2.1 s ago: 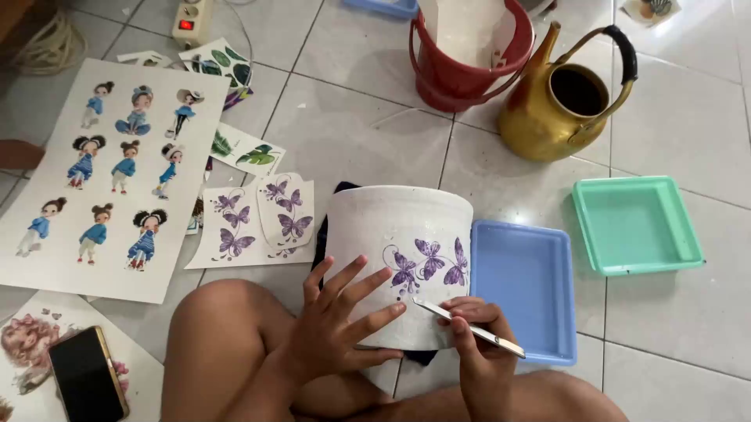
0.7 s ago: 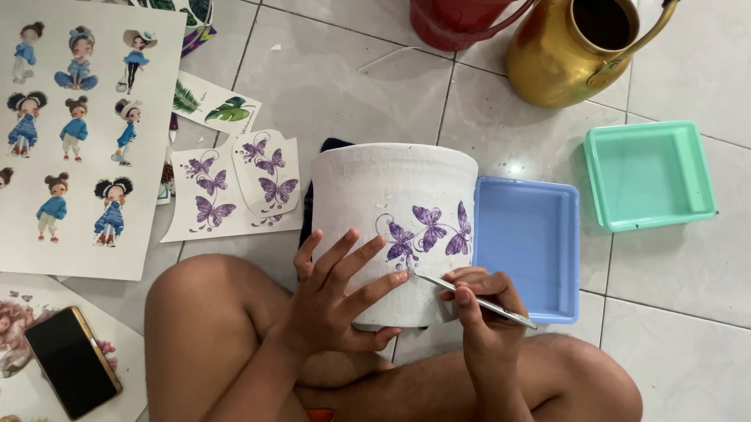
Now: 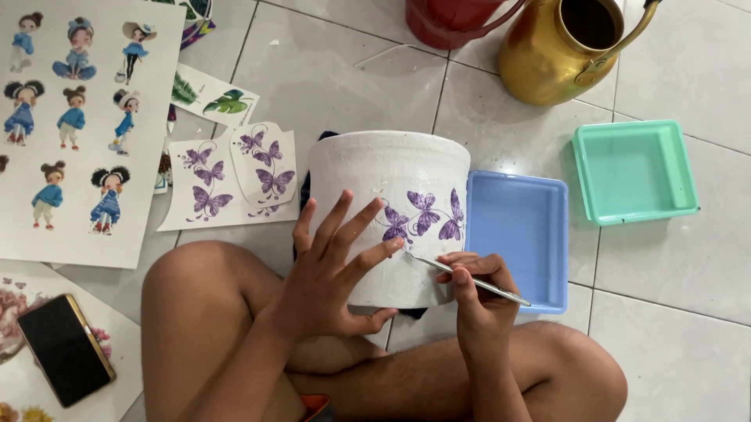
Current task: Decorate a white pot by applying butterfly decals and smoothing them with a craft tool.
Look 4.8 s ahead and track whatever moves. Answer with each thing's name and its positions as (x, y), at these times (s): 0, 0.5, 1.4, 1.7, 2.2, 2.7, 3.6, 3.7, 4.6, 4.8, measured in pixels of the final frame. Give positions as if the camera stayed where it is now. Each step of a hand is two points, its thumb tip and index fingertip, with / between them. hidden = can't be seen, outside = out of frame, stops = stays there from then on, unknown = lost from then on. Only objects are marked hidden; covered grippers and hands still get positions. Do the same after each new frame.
silver craft knife: (471, 280) (488, 264) (452, 254) (454, 252) (452, 252) (446, 258) (427, 269) (428, 270) (495, 196) (493, 199)
white pot with butterfly decals: (390, 219) (388, 203) (395, 186) (395, 185) (395, 185) (393, 187) (395, 181) (395, 180) (403, 188) (403, 187)
left hand: (401, 310)/(401, 243) (401, 293)/(398, 223) (406, 271)/(406, 209) (407, 272)/(400, 204) (407, 270)/(406, 209) (404, 274)/(406, 209) (406, 265)/(405, 201) (407, 265)/(405, 201) (414, 278)/(411, 204) (414, 274)/(415, 198)
right hand: (458, 268)/(461, 277) (488, 254)/(478, 260) (443, 249)/(441, 236) (444, 248)/(444, 235) (444, 250)/(441, 236) (436, 252)/(433, 238) (417, 259)/(422, 249) (417, 260)/(423, 250) (478, 193)/(481, 199) (474, 195)/(480, 201)

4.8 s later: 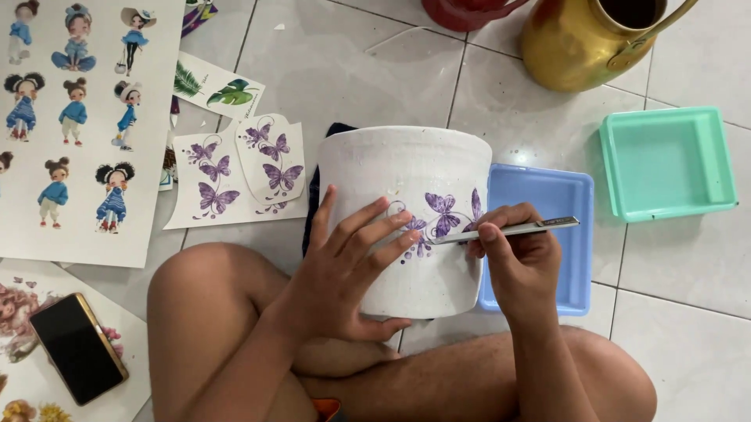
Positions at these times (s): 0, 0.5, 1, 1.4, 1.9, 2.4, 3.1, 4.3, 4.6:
silver craft knife: (506, 231) (503, 239) (498, 239) (498, 239) (503, 248) (484, 295) (473, 280) (486, 263) (491, 259)
white pot with butterfly decals: (404, 222) (401, 224) (400, 225) (399, 223) (399, 220) (405, 206) (403, 203) stops
left hand: (416, 320)/(417, 235) (414, 328)/(411, 261) (414, 327)/(411, 258) (415, 327)/(412, 257) (412, 321)/(416, 248) (418, 302)/(423, 226) (416, 297)/(421, 222) stops
right hand: (484, 226)/(491, 232) (482, 233)/(489, 240) (475, 234)/(486, 241) (474, 231)/(484, 240) (483, 234)/(502, 251) (467, 285)/(475, 271) (454, 267)/(458, 257) (468, 264)/(466, 248) (476, 256)/(474, 243)

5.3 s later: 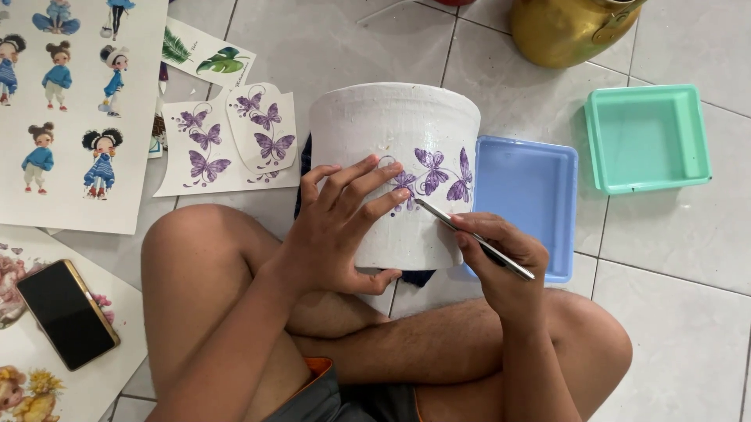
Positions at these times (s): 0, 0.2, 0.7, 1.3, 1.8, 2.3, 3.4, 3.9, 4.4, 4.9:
silver craft knife: (474, 239) (474, 238) (474, 243) (468, 248) (467, 248) (472, 248) (476, 247) (472, 247) (494, 234) (494, 226)
left hand: (405, 270)/(407, 194) (405, 270)/(407, 194) (405, 274)/(408, 197) (405, 269)/(411, 206) (406, 274)/(413, 207) (405, 274)/(411, 210) (405, 275)/(413, 205) (405, 277)/(409, 207) (404, 273)/(414, 203) (405, 276)/(415, 203)
right hand: (459, 238)/(459, 226) (458, 237)/(458, 224) (458, 240)/(458, 229) (453, 242)/(450, 232) (451, 241)/(450, 232) (459, 241)/(459, 234) (464, 238)/(464, 228) (459, 240)/(457, 233) (483, 229)/(480, 220) (483, 216)/(482, 220)

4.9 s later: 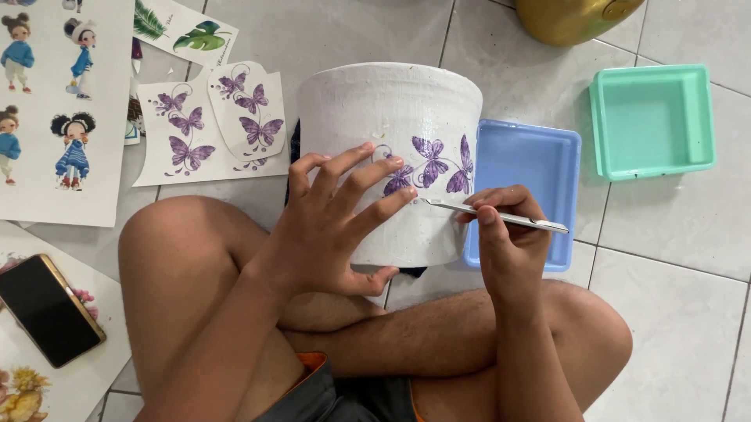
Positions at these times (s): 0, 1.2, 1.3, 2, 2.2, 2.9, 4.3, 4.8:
silver craft knife: (495, 216) (489, 208) (489, 207) (489, 227) (479, 234) (505, 251) (504, 243) (502, 230)
white pot with butterfly decals: (388, 164) (390, 164) (390, 164) (395, 161) (398, 158) (404, 162) (421, 202) (433, 188)
left hand: (402, 269)/(412, 193) (401, 270)/(411, 197) (400, 270)/(411, 197) (404, 260)/(415, 187) (406, 250)/(419, 180) (413, 240)/(439, 175) (414, 268)/(413, 272) (425, 265)/(399, 294)
right hand: (484, 206)/(483, 209) (475, 200)/(477, 204) (474, 200)/(476, 204) (472, 217)/(482, 235) (464, 222)/(472, 245) (504, 231)/(494, 259) (508, 223)/(488, 242) (502, 212)/(489, 240)

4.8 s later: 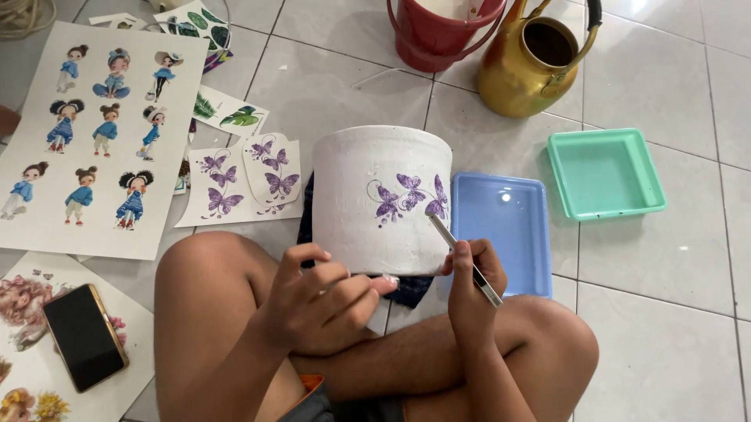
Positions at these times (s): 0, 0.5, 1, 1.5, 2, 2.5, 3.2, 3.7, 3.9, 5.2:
silver craft knife: (466, 259) (467, 257) (471, 259) (479, 262) (467, 259) (486, 281) (462, 310) (475, 292) (495, 279) (493, 307)
white pot with butterfly decals: (381, 200) (378, 203) (378, 203) (378, 203) (378, 203) (378, 203) (378, 203) (378, 203) (378, 239) (368, 239)
left hand: (392, 276)/(369, 297) (393, 295)/(360, 284) (385, 307)/(380, 304) (423, 347)/(411, 339) (442, 379)/(427, 372) (420, 234)/(398, 209) outside (372, 119)/(371, 106) (387, 290)/(384, 235) (394, 268)/(397, 212)
right hand: (463, 243)/(456, 268) (468, 242)/(455, 264) (473, 244)/(462, 268) (479, 246)/(466, 272) (470, 244)/(457, 262) (486, 264)/(471, 284) (483, 298)/(472, 313) (478, 282)/(469, 295) (492, 263)/(480, 273) (493, 284)/(474, 286)

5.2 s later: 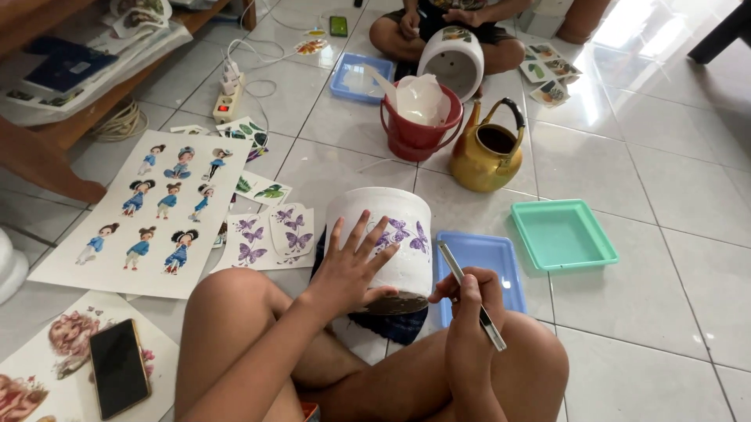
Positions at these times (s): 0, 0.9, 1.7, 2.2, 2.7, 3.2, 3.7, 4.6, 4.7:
silver craft knife: (472, 297) (437, 315) (441, 305) (441, 302) (435, 303) (440, 302) (446, 299) (436, 309) (435, 312)
white pot with butterfly decals: (378, 249) (372, 245) (374, 242) (376, 241) (378, 239) stops
left hand: (397, 292)/(398, 244) (393, 320)/(391, 269) (391, 311)/(390, 269) (392, 311)/(391, 269) (391, 306)/(390, 265) (391, 303)/(391, 264) (390, 304)/(390, 264) (391, 305)/(398, 269) (391, 304)/(398, 269)
right hand: (470, 279)/(457, 282) (419, 305)/(421, 295) (426, 299)/(424, 295) (423, 297)/(422, 292) (420, 294)/(420, 293) (422, 294)/(424, 294) (428, 295)/(428, 291) (421, 295)/(424, 295) (419, 296)/(424, 298)

